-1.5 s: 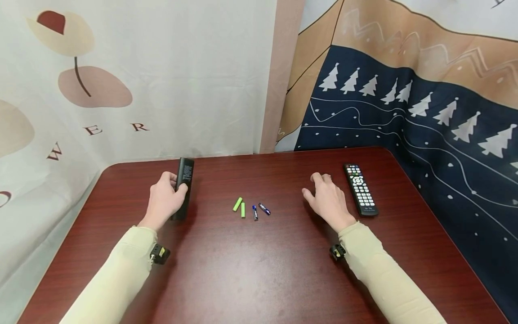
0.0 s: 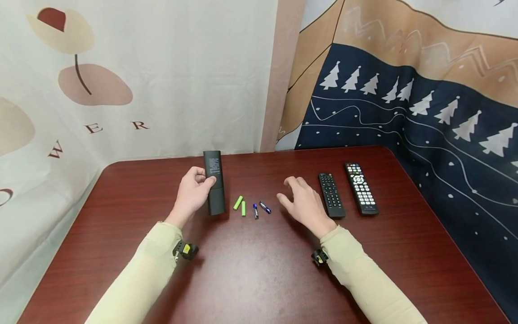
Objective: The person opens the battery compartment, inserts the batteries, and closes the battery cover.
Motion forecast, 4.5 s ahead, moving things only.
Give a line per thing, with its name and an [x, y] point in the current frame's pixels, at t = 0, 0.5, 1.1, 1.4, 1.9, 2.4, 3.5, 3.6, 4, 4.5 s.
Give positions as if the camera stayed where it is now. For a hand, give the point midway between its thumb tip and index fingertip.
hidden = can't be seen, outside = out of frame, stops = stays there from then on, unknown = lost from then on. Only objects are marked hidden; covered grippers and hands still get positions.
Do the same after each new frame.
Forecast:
long black remote control: [215, 183] [221, 183] [227, 184] [230, 185] [232, 185] [234, 184] [239, 182] stops
black battery cover: [217, 203] [223, 204] [229, 205] [231, 206] [233, 206] [238, 206] [247, 204] [247, 204] [246, 205] [246, 200]
left hand: [203, 176] [208, 172] [215, 173] [218, 173] [221, 172] stops
right hand: [274, 191] [265, 193] [255, 197] [250, 198] [245, 198] [240, 198] stops

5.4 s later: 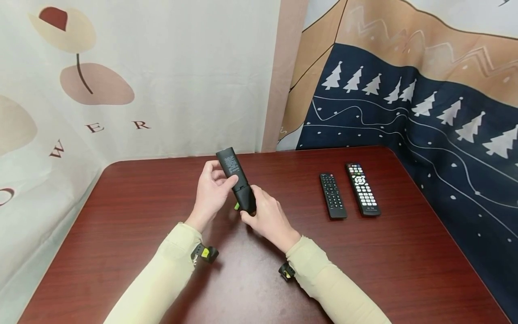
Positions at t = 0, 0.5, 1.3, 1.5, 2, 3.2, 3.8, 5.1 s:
black battery cover: [247, 200] [248, 199] [259, 195] [261, 194] [271, 190] [288, 193] [292, 196] [289, 200]
right hand: [238, 199] [241, 198] [252, 194] [254, 193] [265, 189] [284, 194] [288, 199] [282, 202]

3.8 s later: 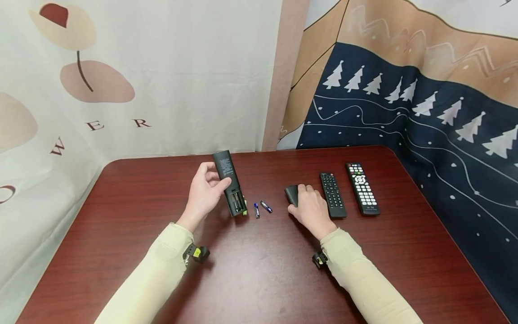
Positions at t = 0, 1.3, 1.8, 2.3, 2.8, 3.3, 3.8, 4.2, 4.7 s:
right hand: [289, 198] [282, 201] [272, 203] [262, 205] [258, 206] [257, 208] [258, 209] [257, 208] [253, 207]

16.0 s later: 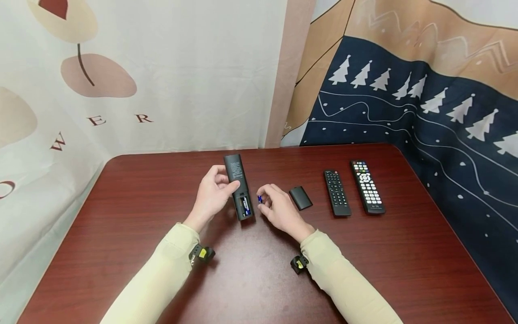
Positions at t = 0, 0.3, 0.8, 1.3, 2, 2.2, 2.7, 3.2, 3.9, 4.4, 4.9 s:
blue battery: [261, 200] [260, 200] [258, 199] [257, 199] [253, 199] [251, 201] [249, 200] [247, 202] [246, 204] stops
right hand: [251, 202] [251, 201] [249, 201] [247, 202] [244, 202] [242, 202] [240, 202] [238, 203] [236, 205] stops

